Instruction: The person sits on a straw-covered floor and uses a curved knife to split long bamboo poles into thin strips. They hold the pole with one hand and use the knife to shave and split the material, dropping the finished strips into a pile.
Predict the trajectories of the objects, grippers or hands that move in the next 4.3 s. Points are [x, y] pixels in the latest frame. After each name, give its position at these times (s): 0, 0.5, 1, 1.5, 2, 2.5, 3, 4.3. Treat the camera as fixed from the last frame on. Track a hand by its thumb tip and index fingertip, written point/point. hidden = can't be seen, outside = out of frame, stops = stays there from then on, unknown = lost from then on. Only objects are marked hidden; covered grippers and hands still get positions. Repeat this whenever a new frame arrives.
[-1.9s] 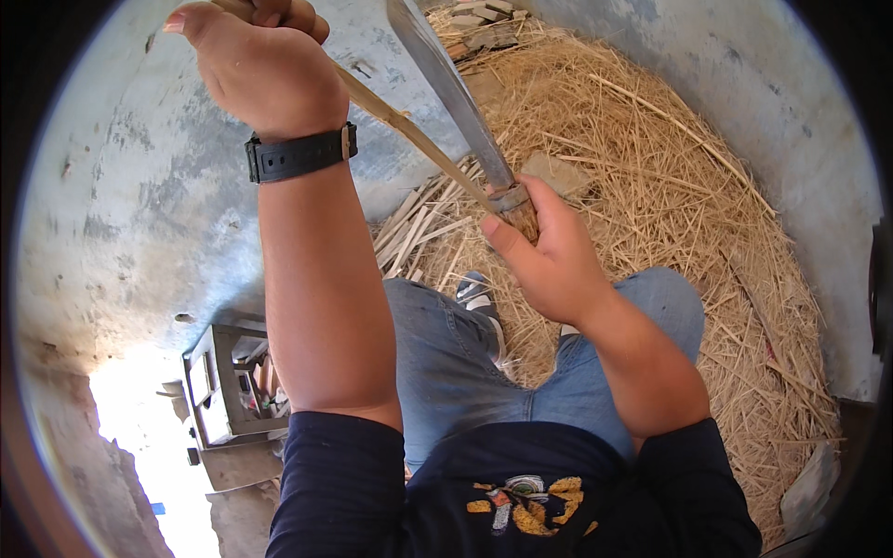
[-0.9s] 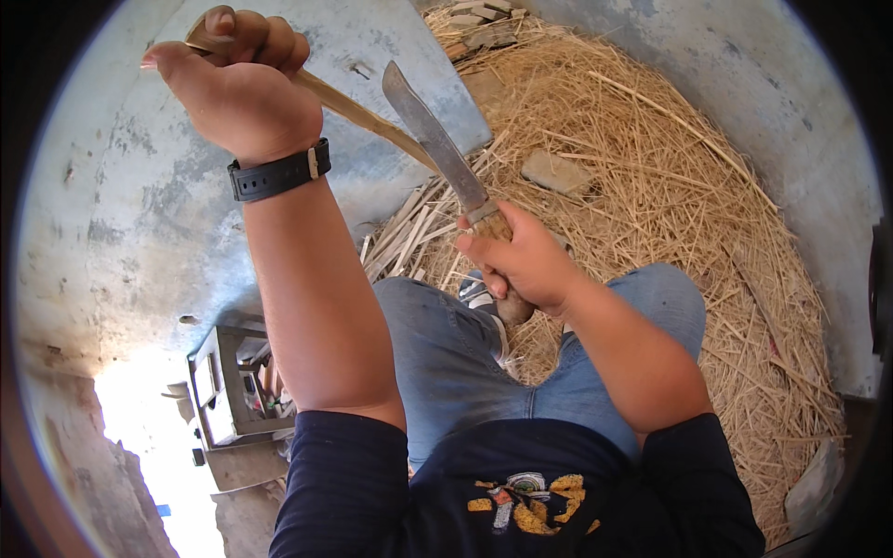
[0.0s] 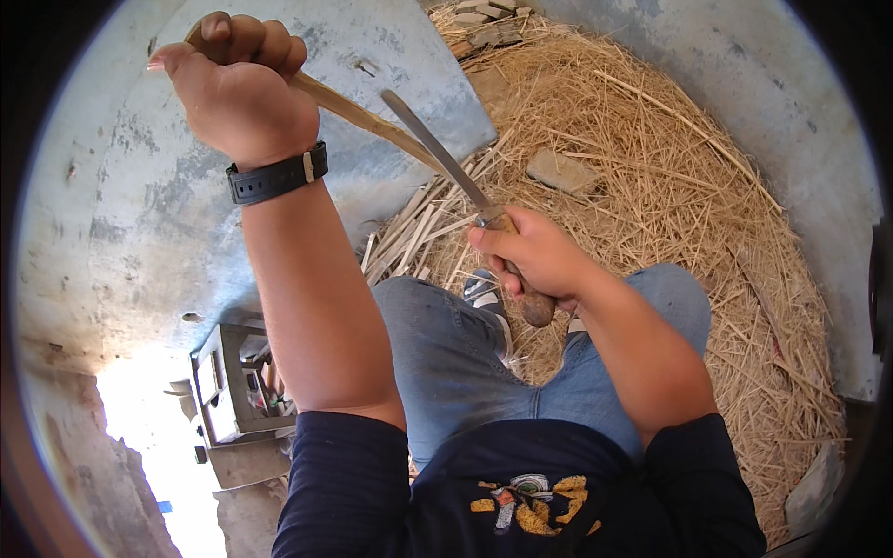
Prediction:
curved knife with wooden handle: [465, 184] [458, 187] [458, 186] [463, 177] [458, 187] [448, 169] [453, 172] [463, 213]
long shaved bamboo strip: [374, 124] [378, 122] [377, 120] [384, 124] [382, 123] [366, 121] [366, 130] [353, 162]
left hand: [152, 64]/[234, 34] [157, 55]/[239, 28] [165, 42]/[238, 28] [163, 47]/[238, 28] [164, 46]/[238, 30] [158, 61]/[232, 31] [139, 86]/[227, 38] [139, 136]/[186, 111]
right hand: [471, 236]/[484, 246] [464, 239]/[475, 251] [462, 238]/[480, 253] [468, 235]/[470, 239] [465, 243]/[471, 255] [471, 246]/[480, 222] [482, 242]/[491, 210] [472, 261]/[481, 251]

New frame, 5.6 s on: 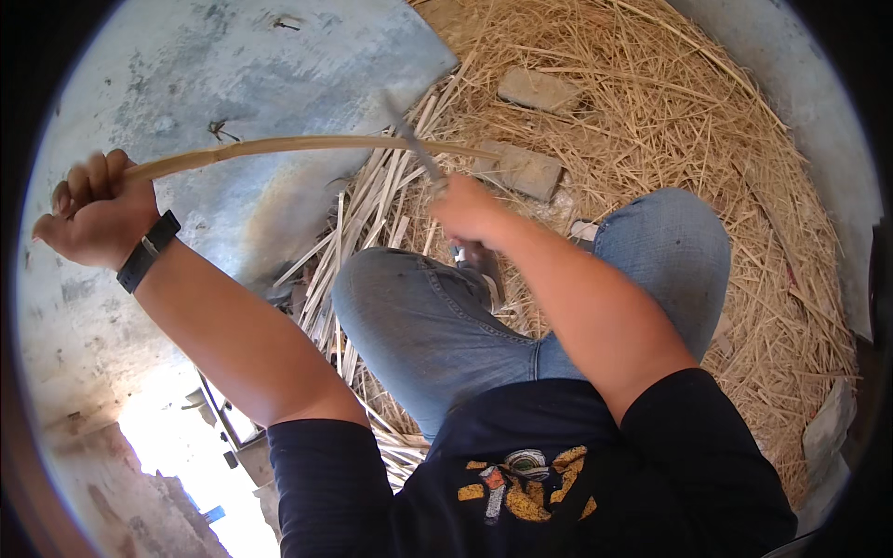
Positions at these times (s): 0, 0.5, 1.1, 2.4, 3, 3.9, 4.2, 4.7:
curved knife with wooden handle: [430, 165] [400, 168] [440, 162] [447, 193] [398, 170] [421, 161] [421, 157] [361, 161]
long shaved bamboo strip: [290, 144] [283, 161] [285, 159] [291, 152] [292, 152] [295, 146] [292, 143] [289, 140]
right hand: [432, 209]/[440, 192] [420, 211]/[427, 198] [440, 205]/[450, 196] [445, 214]/[455, 201] [430, 220]/[440, 205] [435, 211]/[448, 199] [429, 211]/[445, 199] [400, 221]/[410, 204]

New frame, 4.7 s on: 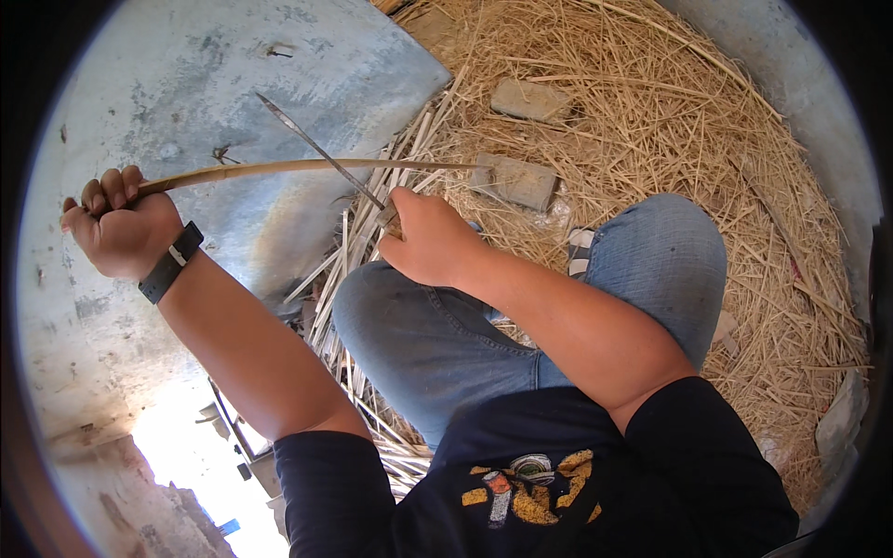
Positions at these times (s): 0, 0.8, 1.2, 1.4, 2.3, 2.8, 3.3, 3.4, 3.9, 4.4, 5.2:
curved knife with wooden handle: [356, 183] [414, 204] [444, 198] [385, 187] [402, 191] [405, 188] [430, 204] [380, 185] [357, 198] [387, 204] [457, 193]
long shaved bamboo strip: [286, 166] [287, 175] [290, 174] [287, 172] [285, 180] [285, 172] [292, 164] [291, 168] [281, 180] [283, 192] [292, 192]
left hand: [70, 212]/[79, 199] [77, 229]/[87, 229] [75, 229]/[88, 230] [74, 231]/[88, 232] [79, 253]/[93, 256] [77, 257]/[92, 259] [72, 247]/[86, 251] [71, 249]/[87, 252] [61, 276]/[88, 261] [65, 291]/[94, 275] [70, 344]/[89, 283]
right hand: [395, 238]/[405, 221] [418, 233]/[429, 216] [445, 229]/[457, 219] [423, 237]/[431, 218] [433, 234]/[444, 216] [426, 231]/[435, 210] [428, 232]/[438, 215] [412, 231]/[418, 212] [398, 242]/[400, 222] [413, 240]/[417, 221] [446, 228]/[454, 215]

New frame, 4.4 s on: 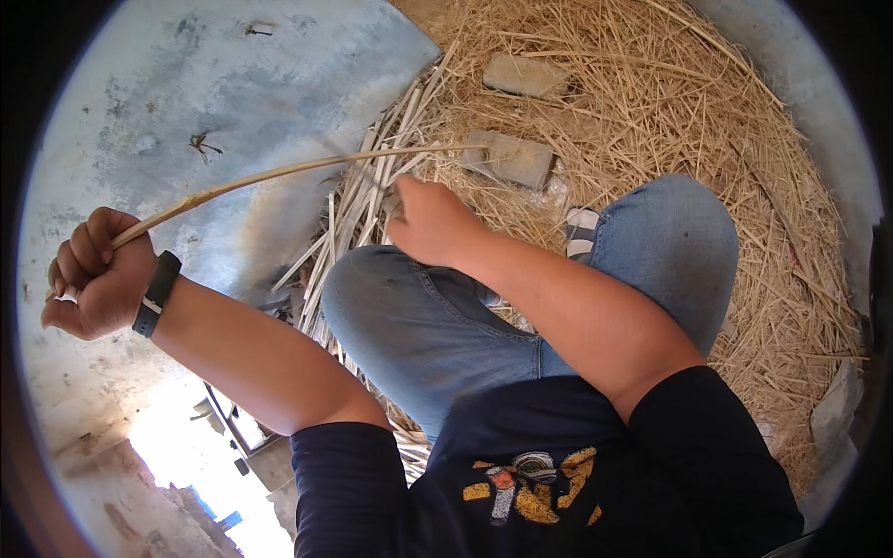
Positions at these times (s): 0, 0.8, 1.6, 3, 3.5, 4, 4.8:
curved knife with wooden handle: [377, 184] [451, 170] [349, 168] [295, 141] [298, 132] [327, 117] [357, 135]
long shaved bamboo strip: [262, 176] [272, 175] [240, 187] [188, 165] [186, 150] [206, 141] [204, 168]
left hand: [41, 308]/[68, 286] [51, 365]/[64, 295] [53, 317]/[83, 282] unknown
right hand: [405, 222]/[408, 201] [440, 207]/[448, 194] [401, 212]/[401, 184] [364, 222]/[368, 192] [366, 218]/[369, 186] [392, 197]/[390, 153] [400, 206]/[407, 180]

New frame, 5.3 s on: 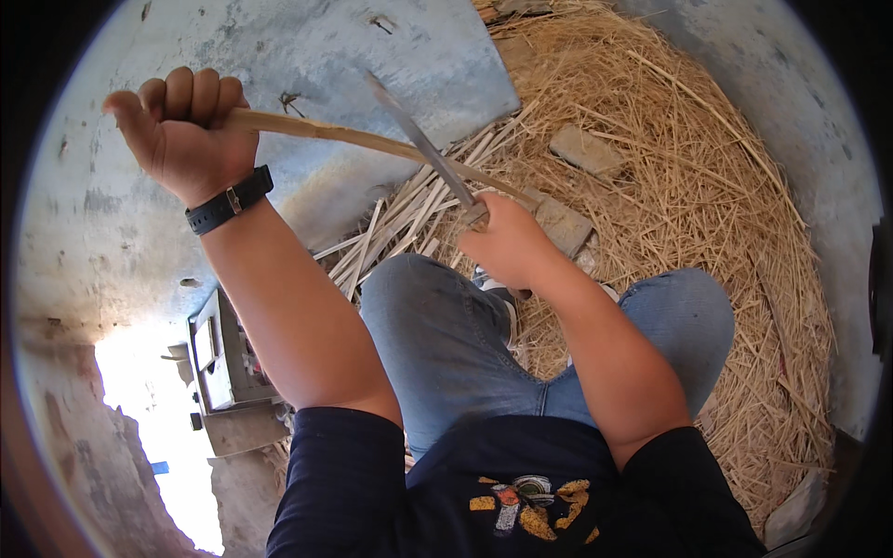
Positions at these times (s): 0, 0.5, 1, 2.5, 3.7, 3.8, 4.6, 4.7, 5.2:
curved knife with wooden handle: [441, 165] [425, 170] [418, 163] [414, 145] [409, 139] [435, 144] [451, 183] [423, 178] [429, 184]
long shaved bamboo strip: [356, 137] [348, 134] [349, 121] [352, 116] [354, 106] [357, 114] [342, 151] [338, 153] [335, 157]
left hand: [103, 101]/[163, 124] [91, 131]/[167, 103] [110, 115]/[172, 80] [103, 110]/[171, 71] [95, 94]/[174, 55] [98, 98]/[169, 69] [101, 152]/[146, 147] [103, 144]/[144, 153] [119, 128]/[137, 159]
right hand: [465, 236]/[472, 220] [455, 238]/[461, 210] [447, 234]/[457, 213] [439, 226]/[446, 201] [454, 220]/[459, 195] [464, 217]/[468, 198] [461, 237]/[470, 223] [452, 237]/[460, 221] [451, 232]/[460, 217]

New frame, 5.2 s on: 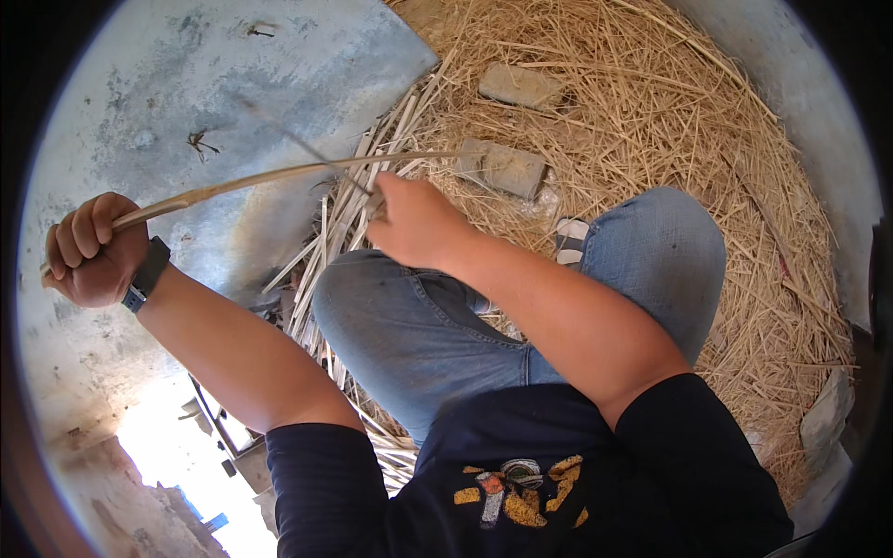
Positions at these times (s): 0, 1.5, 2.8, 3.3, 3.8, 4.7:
curved knife with wooden handle: [346, 177] [452, 180] [425, 60] [516, 23] [500, 16] [569, 72]
long shaved bamboo strip: [254, 180] [287, 201] [227, 472] [387, 287] stops
left hand: [45, 259]/[68, 277] [88, 316]/[112, 278] unknown
right hand: [383, 219]/[390, 199] [457, 217]/[462, 208] [442, 120]/[456, 95] [547, 72]/[555, 65] [525, 64]/[539, 62] [593, 96]/[602, 67]

